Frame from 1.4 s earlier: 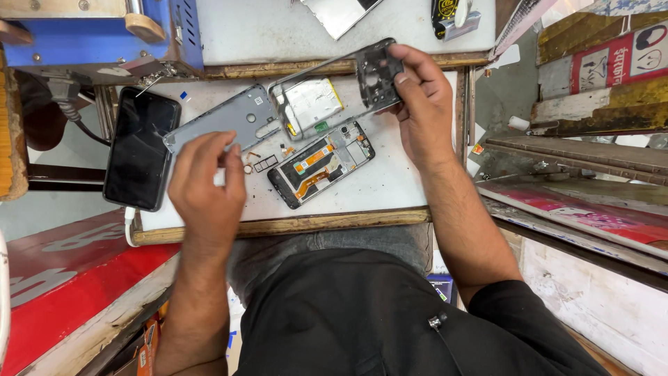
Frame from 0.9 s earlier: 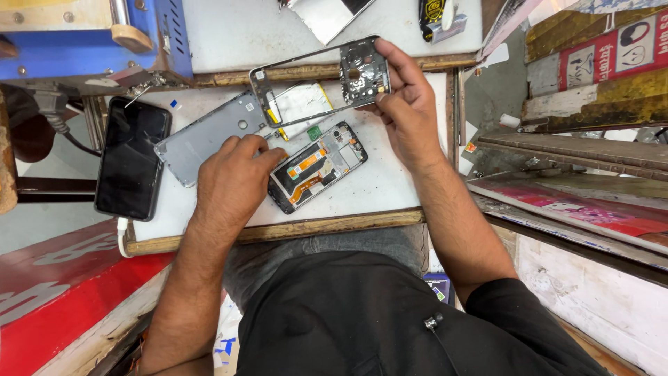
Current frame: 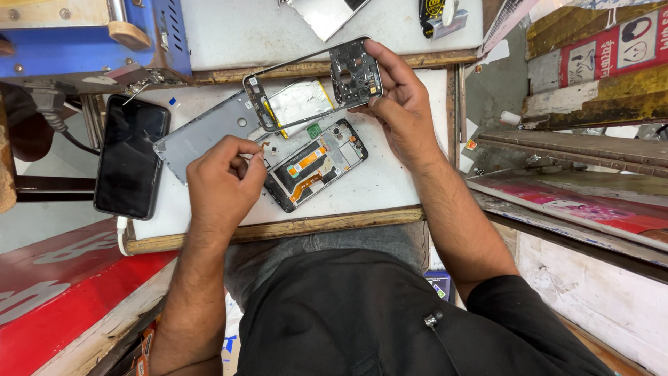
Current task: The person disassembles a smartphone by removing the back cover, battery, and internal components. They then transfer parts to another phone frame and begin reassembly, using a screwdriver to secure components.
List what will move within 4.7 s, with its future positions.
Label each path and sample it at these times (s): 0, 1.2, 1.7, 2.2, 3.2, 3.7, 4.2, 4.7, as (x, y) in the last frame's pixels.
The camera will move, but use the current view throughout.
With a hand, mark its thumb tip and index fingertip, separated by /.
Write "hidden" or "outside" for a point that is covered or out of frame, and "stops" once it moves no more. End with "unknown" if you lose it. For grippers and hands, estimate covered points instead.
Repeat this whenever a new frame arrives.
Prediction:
black phone mid-frame: (315, 86) (312, 99) (312, 102) (331, 108) (327, 116) stops
fingerprint sensor with orange flex cable: (258, 151) (303, 124) (317, 127) (335, 106) (341, 111) stops
left hand: (258, 156)/(256, 151) (304, 126)/(304, 113) (313, 132)/(315, 119) (323, 123)/(334, 109) (316, 118)/(318, 98) (333, 122)/(321, 97) (343, 114)/(322, 97) (324, 117)/(326, 98)
right hand: (370, 103)/(371, 43) (367, 113)/(356, 55) (366, 113)/(356, 58) (364, 118)/(348, 67) (355, 123)/(347, 67) (350, 122)/(348, 64) (354, 125)/(347, 65) (359, 125)/(351, 63)

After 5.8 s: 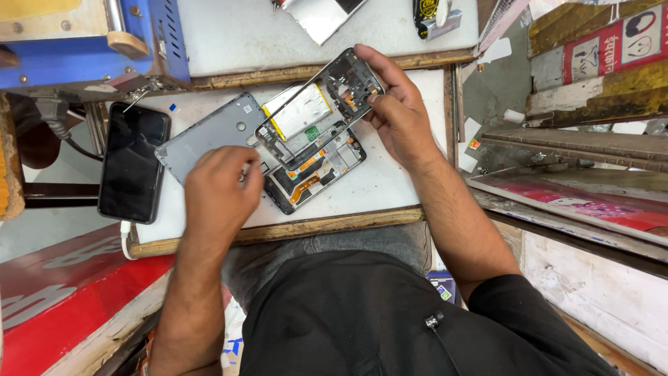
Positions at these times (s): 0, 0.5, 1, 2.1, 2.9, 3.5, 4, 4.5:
black phone mid-frame: (323, 109) (319, 109) (329, 103) (342, 108) (342, 107) (326, 114) (330, 111) (321, 105)
fingerprint sensor with orange flex cable: (347, 98) (332, 109) (340, 114) (345, 116) (341, 104) (333, 108) stops
left hand: (253, 160)/(253, 154) (327, 132)/(333, 121) (332, 119)/(337, 110) (337, 117)/(344, 107) (332, 107)/(338, 89) (339, 140)/(344, 118) (334, 148)/(326, 101) (331, 146)/(330, 108)
right hand: (373, 104)/(361, 48) (363, 115)/(343, 64) (365, 112)/(345, 64) (373, 101)/(345, 65) (373, 96)/(350, 63) (369, 103)/(346, 66) (355, 116)/(351, 59) (352, 115)/(350, 61)

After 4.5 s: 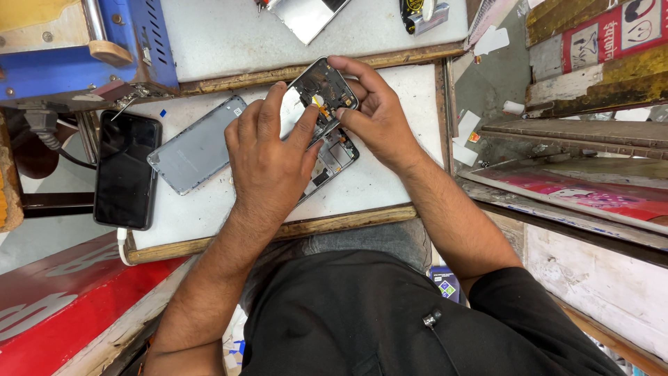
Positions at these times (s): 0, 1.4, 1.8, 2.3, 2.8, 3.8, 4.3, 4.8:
black phone mid-frame: (307, 107) (307, 107) (302, 109) (286, 121) (280, 132) (322, 150) (299, 106) (295, 109)
fingerprint sensor with orange flex cable: (319, 104) (320, 106) (316, 105) (298, 105) (285, 111) (341, 134) (307, 99) (305, 106)
left hand: (320, 147)/(315, 110) (316, 147)/(318, 110) (315, 149)/(314, 104) (272, 137)/(286, 96) (238, 137)/(275, 101) (302, 141)/(333, 118) (319, 146)/(308, 99) (306, 130)/(304, 107)
right hand: (338, 115)/(334, 61) (337, 112)/(335, 60) (346, 101)/(332, 57) (373, 71)/(347, 53) (372, 73)/(345, 58) (360, 91)/(328, 94) (344, 100)/(319, 80) (337, 103)/(319, 84)

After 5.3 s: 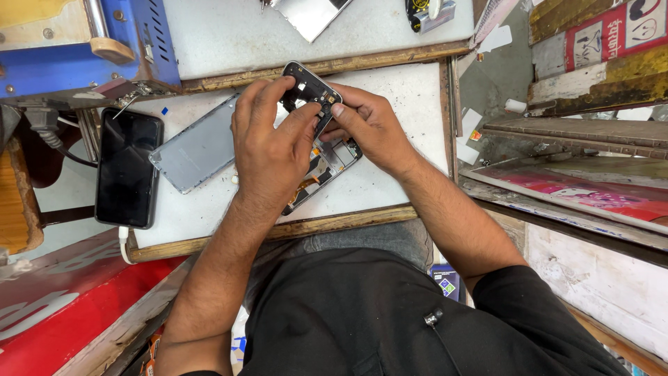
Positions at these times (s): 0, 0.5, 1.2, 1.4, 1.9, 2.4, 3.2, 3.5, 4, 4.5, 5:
black phone mid-frame: (303, 108) (308, 105) (296, 127) (294, 127) (296, 129) (296, 125) (307, 114) (307, 130) (307, 128) (312, 120) (307, 121)
fingerprint sensor with orange flex cable: (303, 104) (304, 106) (306, 108) (305, 109) (305, 109) (305, 107) (315, 112) (319, 113) (316, 111) (319, 113) (316, 118)
left hand: (315, 123)/(315, 108) (316, 119)/(310, 113) (273, 119)/(275, 109) (273, 123)/(276, 113) (273, 122)/(286, 116) (296, 121)/(294, 110) (315, 118)/(318, 109) (307, 120)/(307, 109) (294, 120)/(306, 112) (309, 121)/(315, 103) (305, 123)/(310, 106)
right hand: (337, 106)/(319, 85) (332, 112)/(316, 88) (337, 101)/(325, 69) (336, 100)/(323, 70) (337, 99)/(323, 72) (336, 99)/(322, 72) (337, 104)/(324, 69) (344, 104)/(331, 71) (341, 110)/(330, 75) (336, 113)/(326, 74) (330, 114)/(319, 78)

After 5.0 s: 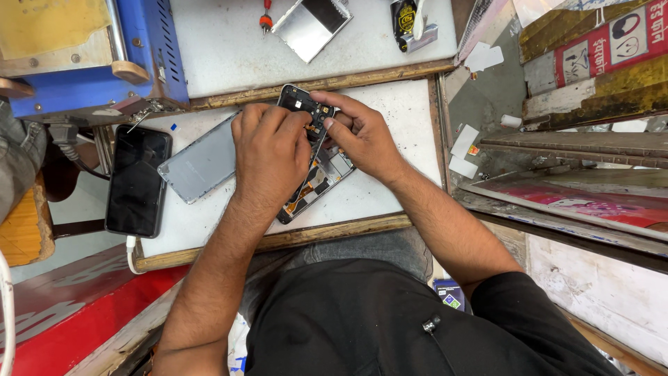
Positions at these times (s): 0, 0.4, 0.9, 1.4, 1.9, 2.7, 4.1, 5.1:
black phone mid-frame: (304, 131) (303, 129) (298, 126) (299, 116) (298, 115) (303, 113) (306, 118) (301, 114)
fingerprint sensor with orange flex cable: (311, 127) (308, 126) (302, 118) (304, 112) (308, 119) hidden (314, 114) (318, 114)
left hand: (301, 133)/(306, 117) (297, 131)/(298, 119) (299, 128)/(298, 121) (308, 124)/(303, 116) (307, 121)/(305, 118) (319, 126)/(314, 123) (312, 127)/(302, 113) (316, 134)/(315, 114)
right hand: (324, 125)/(314, 92) (322, 125)/(313, 94) (323, 127)/(315, 92) (322, 128)/(318, 90) (324, 128)/(317, 90) (328, 125)/(330, 103) (333, 119)/(331, 96) (332, 123)/(337, 97)

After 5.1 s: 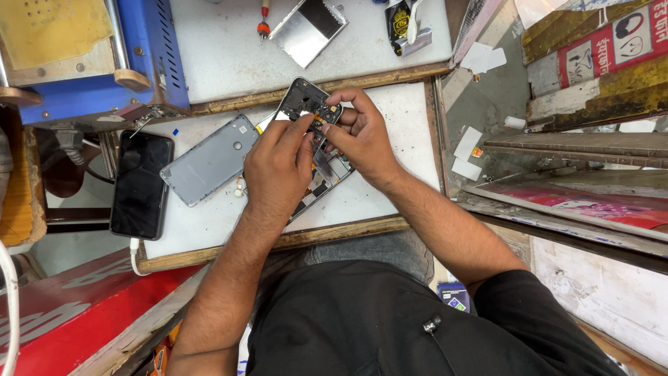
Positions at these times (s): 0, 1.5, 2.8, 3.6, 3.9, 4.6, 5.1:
black phone mid-frame: (295, 118) (286, 127) (284, 129) (286, 130) (287, 132) (282, 132) (298, 119)
left hand: (310, 137)/(308, 118) (314, 131)/(301, 122) (308, 129)/(296, 120) (306, 127)/(298, 121) (309, 128)/(299, 123) (303, 134)/(294, 117) (275, 138)/(267, 115)

